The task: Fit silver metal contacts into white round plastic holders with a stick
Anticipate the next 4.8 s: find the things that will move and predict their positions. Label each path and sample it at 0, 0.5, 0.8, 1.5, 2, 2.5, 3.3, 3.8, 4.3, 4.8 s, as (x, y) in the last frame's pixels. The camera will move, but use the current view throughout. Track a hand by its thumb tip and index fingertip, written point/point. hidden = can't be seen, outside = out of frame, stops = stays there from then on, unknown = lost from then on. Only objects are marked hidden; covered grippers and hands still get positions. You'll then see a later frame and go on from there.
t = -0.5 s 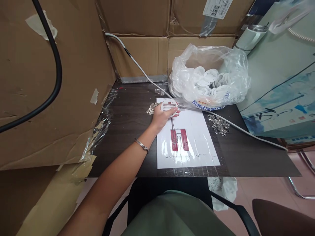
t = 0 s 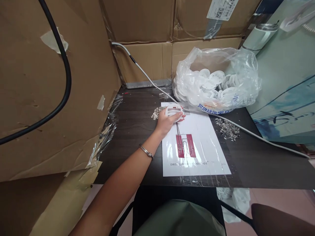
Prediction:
thin wooden stick: hidden (237, 106) (201, 108) (199, 109) (199, 109) (199, 108) (199, 108) (200, 108) (202, 109) (204, 109)
left hand: (184, 113)/(181, 110) (182, 111)/(179, 108) (178, 108)/(179, 108) (180, 110)/(183, 112) (182, 107)/(183, 113) (185, 109)/(185, 111) (184, 110)/(183, 111) (184, 110)/(184, 111) (185, 110)/(185, 112) (187, 110)/(187, 111)

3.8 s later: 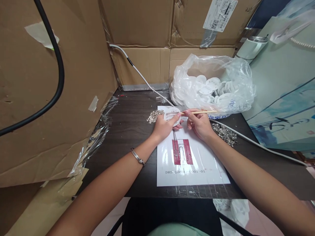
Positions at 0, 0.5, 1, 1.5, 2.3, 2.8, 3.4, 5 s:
thin wooden stick: (198, 112) (200, 113) (202, 113) (201, 113) (202, 115) (200, 115) (199, 113) (239, 114)
right hand: (185, 112)/(183, 114) (185, 112)/(184, 114) (188, 112)/(186, 114) (186, 112)/(185, 115) (187, 114)/(186, 117) (186, 113)/(185, 116) (187, 111)/(185, 114) (224, 114)/(217, 119)

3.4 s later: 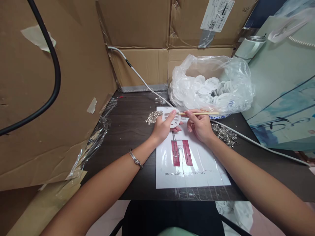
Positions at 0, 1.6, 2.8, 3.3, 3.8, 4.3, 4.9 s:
thin wooden stick: (198, 113) (238, 114) (200, 116) (199, 119) (196, 118) stops
left hand: (177, 110)/(181, 116) (181, 116)/(181, 120) (177, 110)/(179, 115) (163, 105)/(178, 116) (167, 107)/(180, 114) (171, 110)/(181, 113) (182, 116)/(178, 113)
right hand: (185, 112)/(184, 115) (224, 114)/(216, 119) (183, 113)/(185, 114) (183, 117)/(185, 117) (182, 118)/(184, 122) (180, 119)/(183, 121) (179, 120)/(184, 122)

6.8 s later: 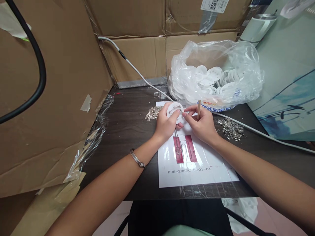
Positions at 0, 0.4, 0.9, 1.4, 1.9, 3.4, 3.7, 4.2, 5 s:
thin wooden stick: (199, 111) (198, 112) (202, 111) (199, 112) (197, 109) (207, 108) (206, 108) (200, 110) (201, 110)
left hand: (180, 109)/(178, 106) (182, 111)/(180, 107) (180, 109)/(178, 106) (180, 109)/(179, 107) (183, 110)/(180, 107) (179, 109)/(179, 109) (178, 113)/(174, 118) (176, 113)/(175, 113) (174, 114)/(173, 116)
right hand: (183, 114)/(184, 112) (184, 114)/(185, 115) (185, 112)/(187, 114) (183, 114)/(186, 116) (183, 115)/(186, 114) (191, 104)/(190, 112) (192, 105)/(190, 113) (187, 108)/(186, 116) (187, 108)/(185, 116)

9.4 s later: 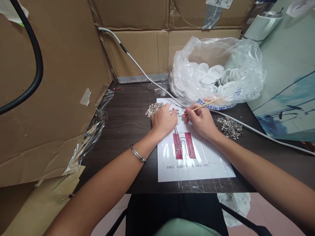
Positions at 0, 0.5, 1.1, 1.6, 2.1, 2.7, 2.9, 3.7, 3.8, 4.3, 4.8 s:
white round plastic holder: (175, 113) (175, 114) (173, 107) (178, 111) (180, 109) (177, 114) stops
thin wooden stick: (201, 107) (200, 108) (204, 114) (205, 115) (204, 115) (205, 111) stops
left hand: (174, 110)/(172, 113) (175, 111)/(173, 113) (174, 102)/(174, 102) (179, 113)/(187, 104) (184, 108)/(184, 108) (177, 111)/(179, 111) (178, 111)/(180, 110) (177, 112)/(180, 110) (179, 112)/(180, 112) (177, 112)/(178, 115) (177, 111)/(178, 114)
right hand: (185, 108)/(186, 115) (185, 109)/(186, 116) (194, 104)/(188, 108) (190, 111)/(190, 111) (187, 109)/(188, 110) (186, 108)/(186, 113) (188, 110)/(191, 116) (185, 111)/(187, 116) (184, 113)/(186, 118) (187, 110)/(190, 115) (187, 110)/(189, 115)

